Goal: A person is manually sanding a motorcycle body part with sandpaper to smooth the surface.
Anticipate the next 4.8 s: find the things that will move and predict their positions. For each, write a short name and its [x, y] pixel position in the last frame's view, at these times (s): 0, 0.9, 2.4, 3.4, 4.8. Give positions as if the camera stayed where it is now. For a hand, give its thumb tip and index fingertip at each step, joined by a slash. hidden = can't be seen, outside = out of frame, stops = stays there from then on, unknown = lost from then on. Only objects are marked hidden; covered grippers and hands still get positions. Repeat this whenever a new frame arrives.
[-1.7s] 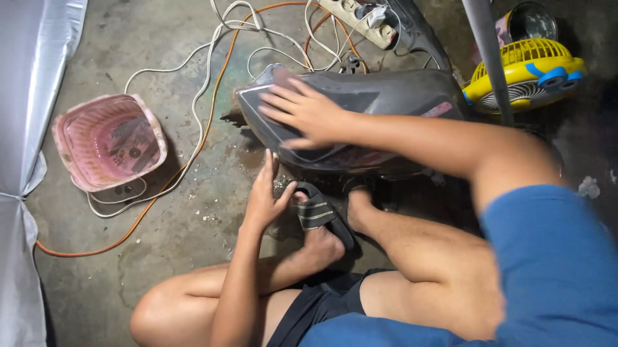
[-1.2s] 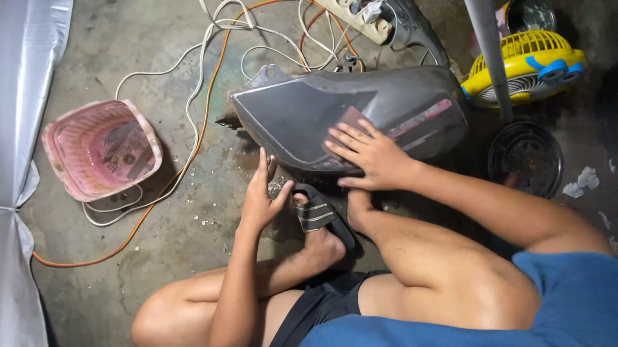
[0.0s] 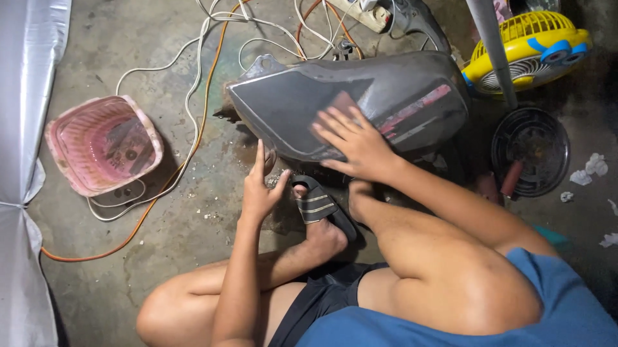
reddish-brown sandpaper piece: [337, 113] [319, 100] [295, 72] [346, 107] [355, 89]
left hand: [289, 176]/[259, 141] [285, 170]/[270, 147] [297, 176]/[288, 150] [301, 179]/[286, 148] [302, 183]/[286, 150]
right hand: [322, 164]/[315, 126] [307, 155]/[298, 115] [281, 129]/[274, 89] [326, 165]/[321, 120] [330, 146]/[330, 97]

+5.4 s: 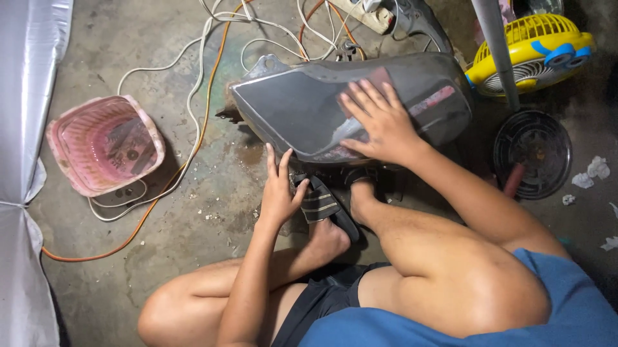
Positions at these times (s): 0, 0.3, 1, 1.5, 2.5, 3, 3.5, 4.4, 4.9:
reddish-brown sandpaper piece: [367, 90] [354, 80] [354, 95] [317, 80] [349, 112] [348, 112] [278, 68] [351, 126] [307, 95]
left hand: [306, 183]/[290, 149] [305, 182]/[289, 148] [305, 181]/[289, 148] [305, 182]/[293, 149] [300, 174]/[282, 146] [299, 174]/[279, 145] [301, 175]/[277, 145] [296, 172]/[274, 146] [294, 170]/[272, 141]
right hand: [340, 144]/[343, 97] [329, 135]/[332, 87] [333, 152]/[330, 104] [299, 138]/[294, 91] [334, 167]/[327, 127] [335, 169]/[325, 128] [271, 125]/[255, 83] [338, 173]/[329, 139] [296, 148]/[285, 108]

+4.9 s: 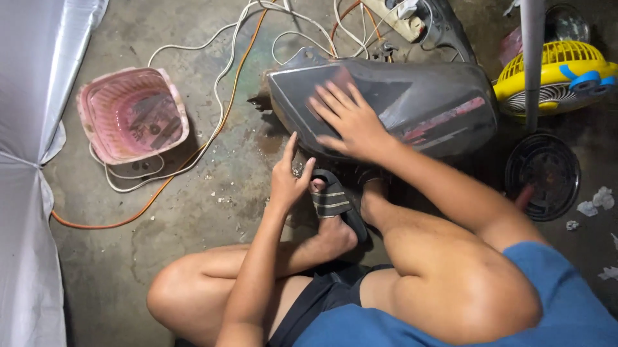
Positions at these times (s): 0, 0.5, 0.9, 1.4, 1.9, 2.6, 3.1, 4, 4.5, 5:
reddish-brown sandpaper piece: [334, 91] [307, 68] [375, 127] [301, 59] [341, 94] [365, 120] [341, 121] [306, 87] [362, 110] [349, 91]
left hand: [313, 164]/[295, 133] [304, 163]/[290, 133] [307, 161]/[293, 133] [299, 162]/[291, 137] [308, 161]/[292, 131] [335, 177]/[328, 146] [373, 151]/[356, 109] [342, 107]/[311, 75] [391, 143]/[375, 102] [373, 121]/[358, 79]
right hand: [317, 141]/[312, 101] [292, 119]/[285, 79] [355, 169]/[352, 135] [293, 122]/[277, 75] [337, 154]/[323, 113] [348, 175]/[341, 138] [373, 69]/[342, 73] [379, 44]/[385, 37] [387, 38]/[388, 36] [391, 33]/[388, 35]

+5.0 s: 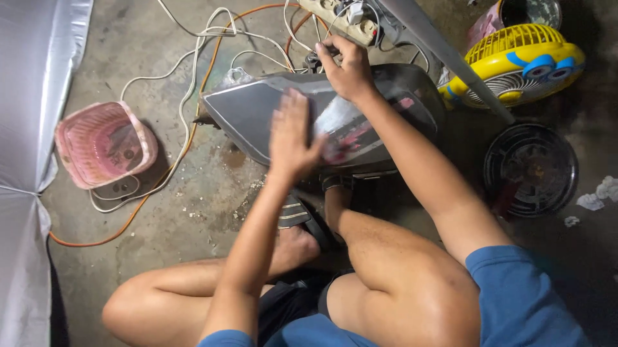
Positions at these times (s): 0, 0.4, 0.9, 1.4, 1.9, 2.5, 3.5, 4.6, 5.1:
reddish-brown sandpaper piece: [294, 107] [277, 98] [287, 95] [321, 123] [279, 96] [308, 117] [265, 101] [316, 139] [311, 141]
left hand: [324, 134]/[301, 95] [313, 124]/[281, 86] [332, 120]/[295, 82] [360, 160]/[338, 115] [321, 123]/[291, 84] [347, 156]/[325, 110] [292, 125]/[271, 87] [350, 179]/[336, 135] [343, 173]/[322, 132]

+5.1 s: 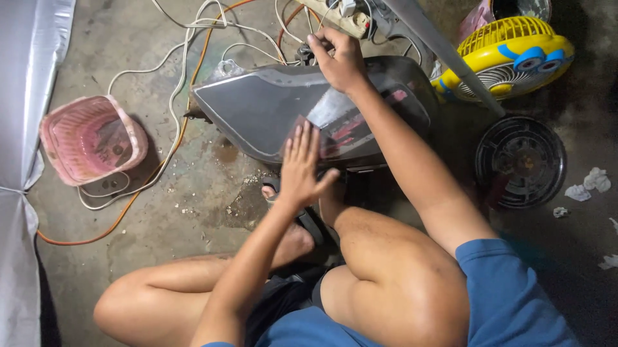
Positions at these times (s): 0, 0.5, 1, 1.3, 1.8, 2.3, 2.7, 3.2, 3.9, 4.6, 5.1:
reddish-brown sandpaper piece: [303, 138] [299, 128] [269, 101] [273, 103] [310, 126] [296, 110] [307, 112] [306, 111] [307, 124] [299, 147] [293, 95]
left hand: [336, 170]/[315, 129] [333, 153]/[309, 113] [310, 119]/[274, 88] [310, 121]/[271, 89] [352, 160]/[324, 115] [336, 141]/[308, 96] [344, 149]/[321, 99] [348, 152]/[323, 101] [345, 166]/[325, 115] [322, 176]/[307, 136] [326, 124]/[303, 81]

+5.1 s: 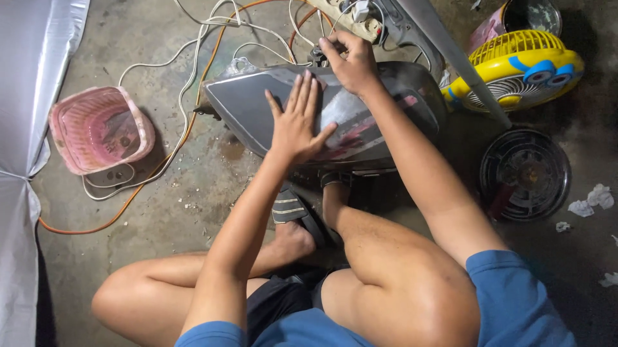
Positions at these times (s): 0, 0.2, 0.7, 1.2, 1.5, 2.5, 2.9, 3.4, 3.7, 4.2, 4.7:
reddish-brown sandpaper piece: [304, 93] [311, 120] [290, 104] [320, 131] [320, 136] [299, 94] [292, 98] [281, 77] [260, 74] [248, 85] [261, 95]
left hand: [336, 123]/[315, 80] [340, 158]/[323, 110] [325, 133]/[295, 94] [349, 166]/[325, 121] [322, 162]/[330, 125] [337, 127]/[304, 83] [341, 132]/[300, 88] [326, 103]/[288, 64] [309, 102]/[268, 63] [299, 104]/[248, 70] [307, 115]/[269, 85]
right hand: [323, 43]/[324, 47] [324, 40]/[325, 45] [323, 41]/[324, 44] [324, 41]/[325, 44] [324, 40]/[325, 42] [326, 40]/[325, 47] [326, 39]/[327, 45] [329, 40]/[329, 41] [329, 37]/[329, 45] [329, 38]/[328, 41] [334, 36]/[335, 39]

